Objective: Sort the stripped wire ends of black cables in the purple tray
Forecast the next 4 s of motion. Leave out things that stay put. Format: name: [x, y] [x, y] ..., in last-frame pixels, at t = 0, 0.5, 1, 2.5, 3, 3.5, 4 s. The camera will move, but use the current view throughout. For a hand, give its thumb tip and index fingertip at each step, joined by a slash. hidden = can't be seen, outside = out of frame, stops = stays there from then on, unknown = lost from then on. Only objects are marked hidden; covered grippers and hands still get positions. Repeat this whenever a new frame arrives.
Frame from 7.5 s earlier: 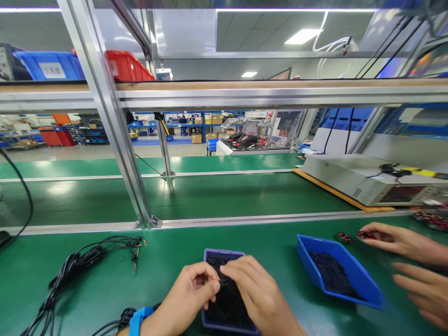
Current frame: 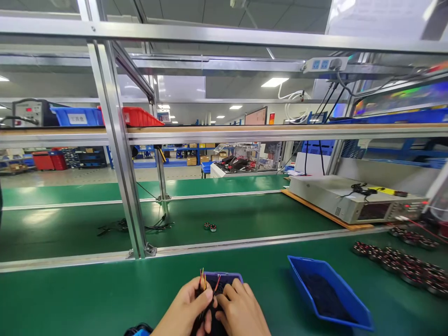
left hand: [215, 283]/[213, 296] [224, 290]/[219, 300] [221, 296]/[216, 305] [224, 298]/[217, 313] [224, 296]/[217, 311] [221, 292]/[214, 309] [220, 292]/[214, 307]
right hand: [219, 309]/[217, 306] [230, 290]/[220, 293] [230, 295]/[219, 298] [234, 289]/[231, 291] [233, 289]/[231, 296] [230, 286]/[229, 288] [235, 287]/[232, 295]

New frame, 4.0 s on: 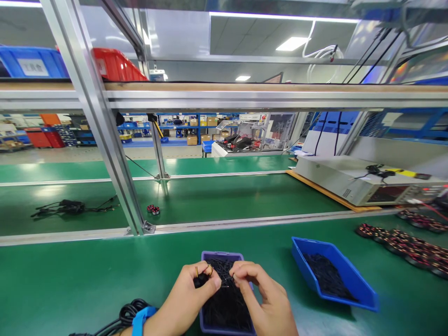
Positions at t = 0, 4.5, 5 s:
bunch of black cables with red and yellow wire ends: [201, 279] hidden [184, 285]

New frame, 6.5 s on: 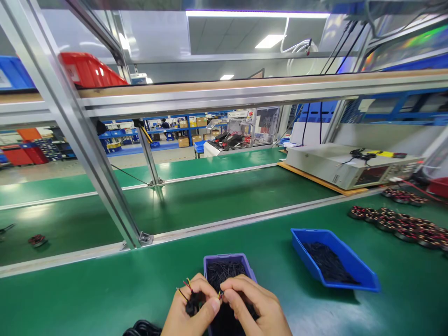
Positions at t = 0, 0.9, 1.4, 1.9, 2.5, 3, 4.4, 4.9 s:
right hand: [227, 288]/[218, 288] [226, 290]/[219, 290] [223, 285]/[224, 295] [223, 288]/[222, 297] [224, 287]/[224, 292] [228, 280]/[223, 277] unknown

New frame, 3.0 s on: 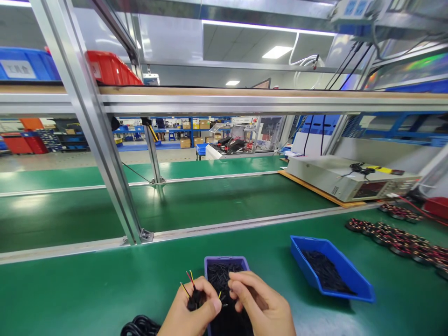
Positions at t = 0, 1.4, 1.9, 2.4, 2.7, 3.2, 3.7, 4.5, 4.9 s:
bunch of black cables with red and yellow wire ends: [197, 299] hidden hidden [201, 309] [199, 296] [206, 292] [212, 288] [206, 291] [206, 292]

